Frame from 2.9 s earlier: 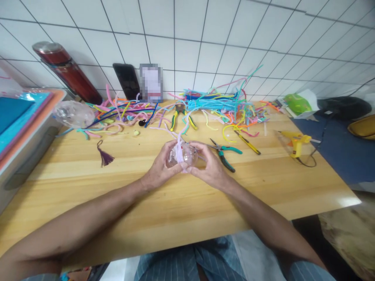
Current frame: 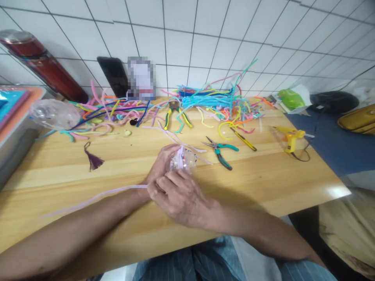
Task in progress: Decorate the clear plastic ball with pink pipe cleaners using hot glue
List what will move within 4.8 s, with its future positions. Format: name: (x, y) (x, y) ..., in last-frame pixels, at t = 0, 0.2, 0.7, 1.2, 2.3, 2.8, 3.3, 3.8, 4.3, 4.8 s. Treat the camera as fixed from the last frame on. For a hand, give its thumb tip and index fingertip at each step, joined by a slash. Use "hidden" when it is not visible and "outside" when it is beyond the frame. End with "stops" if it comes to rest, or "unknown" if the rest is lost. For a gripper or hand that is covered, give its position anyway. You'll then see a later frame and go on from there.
long pale pink pipe cleaner: (103, 194) (106, 195) (126, 159) (146, 156) (143, 148) stops
yellow hot glue gun: (292, 136) (292, 136) (292, 136) hidden (210, 161) (209, 163) (209, 165) (209, 166) stops
left hand: (175, 164)/(181, 146) (176, 166)/(177, 145) (179, 167)/(172, 144) (185, 172)/(182, 147) (187, 170)/(182, 142) (188, 171)/(183, 143) (190, 173)/(184, 144) stops
right hand: (156, 190)/(151, 187) (154, 196)/(147, 192) (286, 149)/(289, 148) unknown

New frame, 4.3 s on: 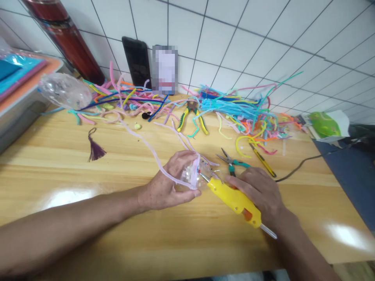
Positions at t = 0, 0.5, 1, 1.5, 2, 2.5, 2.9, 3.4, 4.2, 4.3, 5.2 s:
right hand: (238, 204)/(223, 178) (235, 197)/(224, 180) (234, 198)/(224, 180) (233, 193)/(224, 179) (234, 203)/(222, 179) (231, 198)/(221, 178) (232, 196)/(221, 179) (234, 190)/(223, 179) (231, 191)/(221, 180) (231, 191)/(221, 181) (230, 197)/(222, 180)

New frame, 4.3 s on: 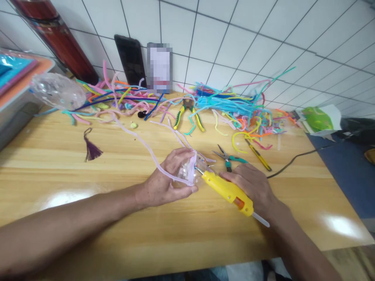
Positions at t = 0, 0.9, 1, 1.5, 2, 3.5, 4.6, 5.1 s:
yellow hot glue gun: (229, 192) (228, 190) (227, 189) (228, 189) (231, 192) (237, 182) (266, 176) (299, 173)
left hand: (196, 188)/(199, 155) (195, 187)/(198, 155) (195, 188)/(199, 155) (195, 187)/(199, 155) (195, 188)/(199, 155) (194, 188)/(198, 155) (193, 186)/(198, 156) (191, 181)/(198, 158)
right hand: (227, 185)/(217, 176) (226, 190)/(218, 175) (226, 188)/(218, 175) (226, 188)/(219, 175) (232, 189)/(221, 177) (235, 178)/(225, 169) (248, 167)/(247, 161) unknown

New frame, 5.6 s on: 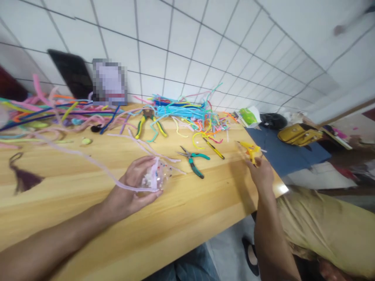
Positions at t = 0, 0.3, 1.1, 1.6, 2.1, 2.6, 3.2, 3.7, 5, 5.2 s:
left hand: (159, 185)/(158, 161) (162, 192)/(159, 165) (165, 196)/(163, 167) (164, 195)/(162, 166) (164, 194)/(163, 165) (164, 193)/(162, 165) (166, 195)/(164, 168) (166, 193)/(163, 167) stops
right hand: (244, 159)/(247, 159) (193, 174)/(190, 171) (168, 180)/(166, 180) (168, 179)/(161, 179) (169, 180)/(165, 180) (168, 178)/(164, 180) (169, 179)/(166, 182) (169, 179)/(164, 183) (172, 175)/(169, 180) (173, 173)/(171, 177)

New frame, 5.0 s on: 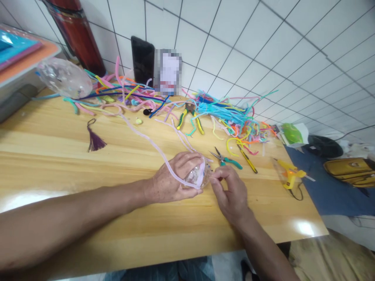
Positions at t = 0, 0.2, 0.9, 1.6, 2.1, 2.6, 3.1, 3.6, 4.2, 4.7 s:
left hand: (200, 190)/(207, 162) (201, 191)/(207, 162) (200, 191)/(208, 163) (199, 190)/(206, 161) (197, 188)/(206, 160) (197, 189)/(205, 161) (195, 184)/(204, 161) (194, 182)/(205, 161) (194, 181)/(204, 160) (195, 186)/(205, 162)
right hand: (213, 175)/(212, 180) (215, 174)/(214, 178) (209, 175)/(208, 181) (247, 157)/(250, 163) (263, 153)/(265, 161) (248, 155)/(252, 159) (288, 176)/(284, 184) (280, 181)/(281, 187) (274, 173)/(276, 171) (282, 169)/(288, 175)

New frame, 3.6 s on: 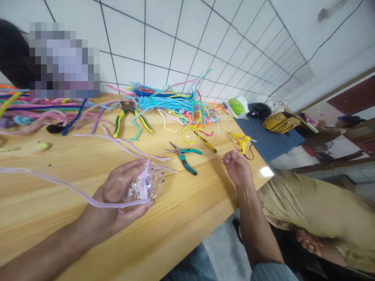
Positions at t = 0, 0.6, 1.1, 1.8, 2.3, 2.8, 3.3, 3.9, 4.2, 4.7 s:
long pale pink pipe cleaner: (59, 182) (54, 181) (61, 178) (63, 176) stops
yellow hot glue gun: (241, 140) (241, 140) (241, 138) (194, 164) (186, 170) stops
left hand: (149, 193)/(148, 168) (149, 191)/(148, 167) (152, 196)/(147, 169) (150, 195)/(144, 163) stops
right hand: (231, 154)/(233, 158) (228, 147)/(230, 144) (235, 140)/(240, 144) (189, 168)/(183, 160) (186, 169)/(178, 166) (185, 170)/(177, 167) (185, 170)/(178, 166) (184, 171)/(179, 168) (188, 170)/(180, 166) (185, 172)/(179, 169)

